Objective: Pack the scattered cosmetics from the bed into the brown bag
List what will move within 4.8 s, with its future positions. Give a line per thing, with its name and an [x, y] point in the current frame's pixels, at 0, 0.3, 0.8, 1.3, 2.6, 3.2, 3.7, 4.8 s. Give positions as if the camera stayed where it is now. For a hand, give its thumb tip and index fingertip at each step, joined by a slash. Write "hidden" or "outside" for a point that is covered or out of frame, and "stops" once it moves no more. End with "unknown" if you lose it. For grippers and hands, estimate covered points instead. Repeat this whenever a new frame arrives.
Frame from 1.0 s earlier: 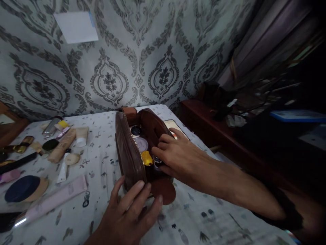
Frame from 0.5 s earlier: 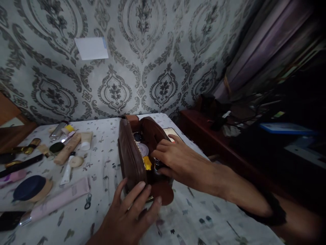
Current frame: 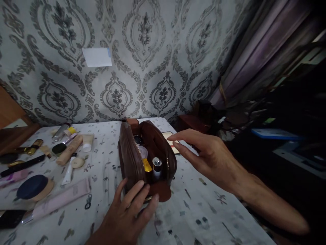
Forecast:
right hand: [175, 143]/[167, 141] [162, 156]/[157, 155] [160, 168]/[158, 171] [147, 169]/[147, 170] [148, 170]/[148, 168] [148, 169]/[147, 166] [149, 169]/[147, 167] [159, 166]/[157, 169]

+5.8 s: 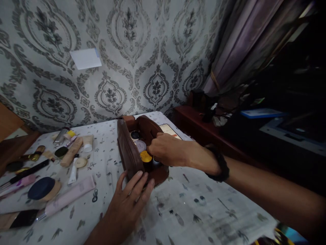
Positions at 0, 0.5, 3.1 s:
left hand: [139, 194]/[153, 182] [139, 195]/[151, 182] [99, 186]/[103, 173]
right hand: [155, 153]/[156, 157] [154, 156]/[153, 157] [71, 232]/[64, 237]

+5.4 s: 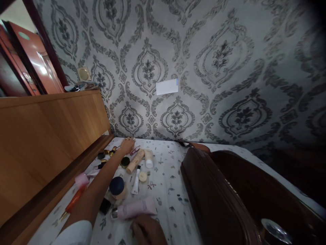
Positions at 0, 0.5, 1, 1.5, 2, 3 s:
small yellow-lidded jar: hidden [132, 154] [133, 177] [130, 179] [128, 180] [128, 180]
left hand: [133, 148]/[135, 143] [133, 158]/[131, 153] [131, 181]/[133, 171] [140, 181]/[143, 177] [148, 185]/[149, 182] [141, 178]/[138, 175]
right hand: [134, 226]/[130, 232] [134, 224]/[133, 237] [133, 225]/[133, 239] [134, 226]/[132, 240] [133, 227]/[134, 242] [134, 227]/[132, 242]

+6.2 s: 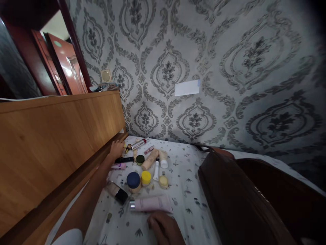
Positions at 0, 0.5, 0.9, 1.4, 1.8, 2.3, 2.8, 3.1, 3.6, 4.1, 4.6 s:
shiny gold cosmetic tube: hidden [153, 186] [159, 205] [162, 211] [158, 201] [160, 196] [154, 192] [154, 194] [150, 194] stops
left hand: [126, 147]/[127, 146] [141, 176]/[141, 172] [154, 208]/[153, 206] [157, 217]/[159, 207] [151, 207]/[151, 196] [149, 201]/[152, 192] [148, 200]/[154, 197] [146, 203]/[153, 199] [129, 194]/[135, 192] [89, 199]/[89, 190] [84, 198]/[87, 195]
right hand: [150, 218]/[149, 229] [157, 210]/[152, 201] [166, 212]/[165, 194] [171, 219]/[168, 198] [163, 219]/[165, 193] [161, 220]/[161, 192] [163, 217]/[158, 198] [162, 219]/[156, 200] [160, 224]/[154, 212] [162, 225]/[154, 218] [162, 229]/[153, 221]

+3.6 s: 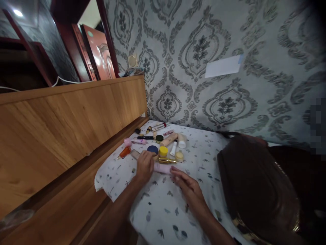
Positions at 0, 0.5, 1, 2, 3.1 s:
orange tube with gold cap: [124, 152] [124, 153] [124, 154] [172, 175] [173, 183]
left hand: [151, 156]/[156, 157] [121, 157]/[121, 152] [119, 154]/[120, 153] [160, 164]/[164, 162] [164, 167]/[164, 163]
right hand: [175, 176]/[170, 171] [176, 176]/[170, 174] [176, 177]/[169, 175] [170, 182]/[166, 169] [180, 173]/[168, 179]

